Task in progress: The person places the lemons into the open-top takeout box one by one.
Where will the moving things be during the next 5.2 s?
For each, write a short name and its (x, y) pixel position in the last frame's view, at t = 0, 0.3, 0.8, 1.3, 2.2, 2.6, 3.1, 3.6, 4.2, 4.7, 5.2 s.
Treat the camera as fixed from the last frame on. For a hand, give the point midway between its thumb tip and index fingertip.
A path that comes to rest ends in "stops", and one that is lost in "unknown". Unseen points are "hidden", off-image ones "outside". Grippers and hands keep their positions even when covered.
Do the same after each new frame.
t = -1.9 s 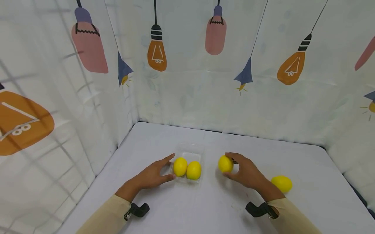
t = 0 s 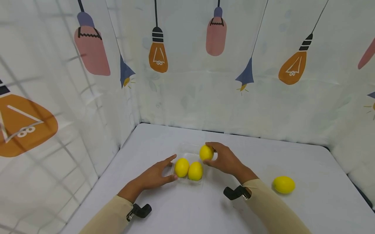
yellow lemon: (206, 153) (202, 152) (197, 152) (194, 152) (192, 156) stops
right hand: (199, 154) (195, 153) (189, 153) (186, 153) (187, 155) (194, 155) (205, 160) (218, 165) (235, 168) (249, 170) (259, 174)

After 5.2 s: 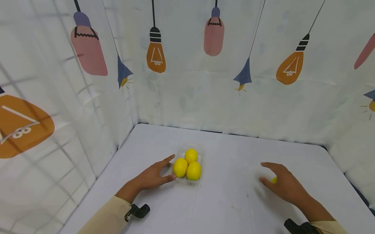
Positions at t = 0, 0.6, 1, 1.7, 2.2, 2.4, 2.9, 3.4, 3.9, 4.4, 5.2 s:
yellow lemon: (275, 181) (275, 181) (280, 183) (281, 183) (276, 181) (273, 180) (263, 178) (253, 174) (243, 168) (236, 163) (226, 158)
right hand: (257, 174) (269, 180) (271, 181) (277, 182) (272, 181) (269, 181) (259, 178) (249, 174) (239, 168) (231, 163) unknown

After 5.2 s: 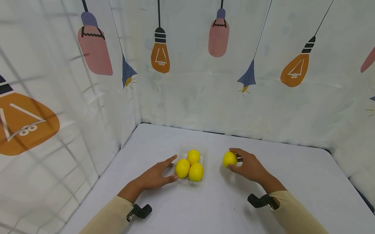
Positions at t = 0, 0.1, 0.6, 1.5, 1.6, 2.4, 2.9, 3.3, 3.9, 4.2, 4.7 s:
yellow lemon: (230, 160) (228, 159) (223, 157) (212, 154) (211, 154) (204, 153) (202, 153) (201, 154) (199, 155) (199, 156) hidden

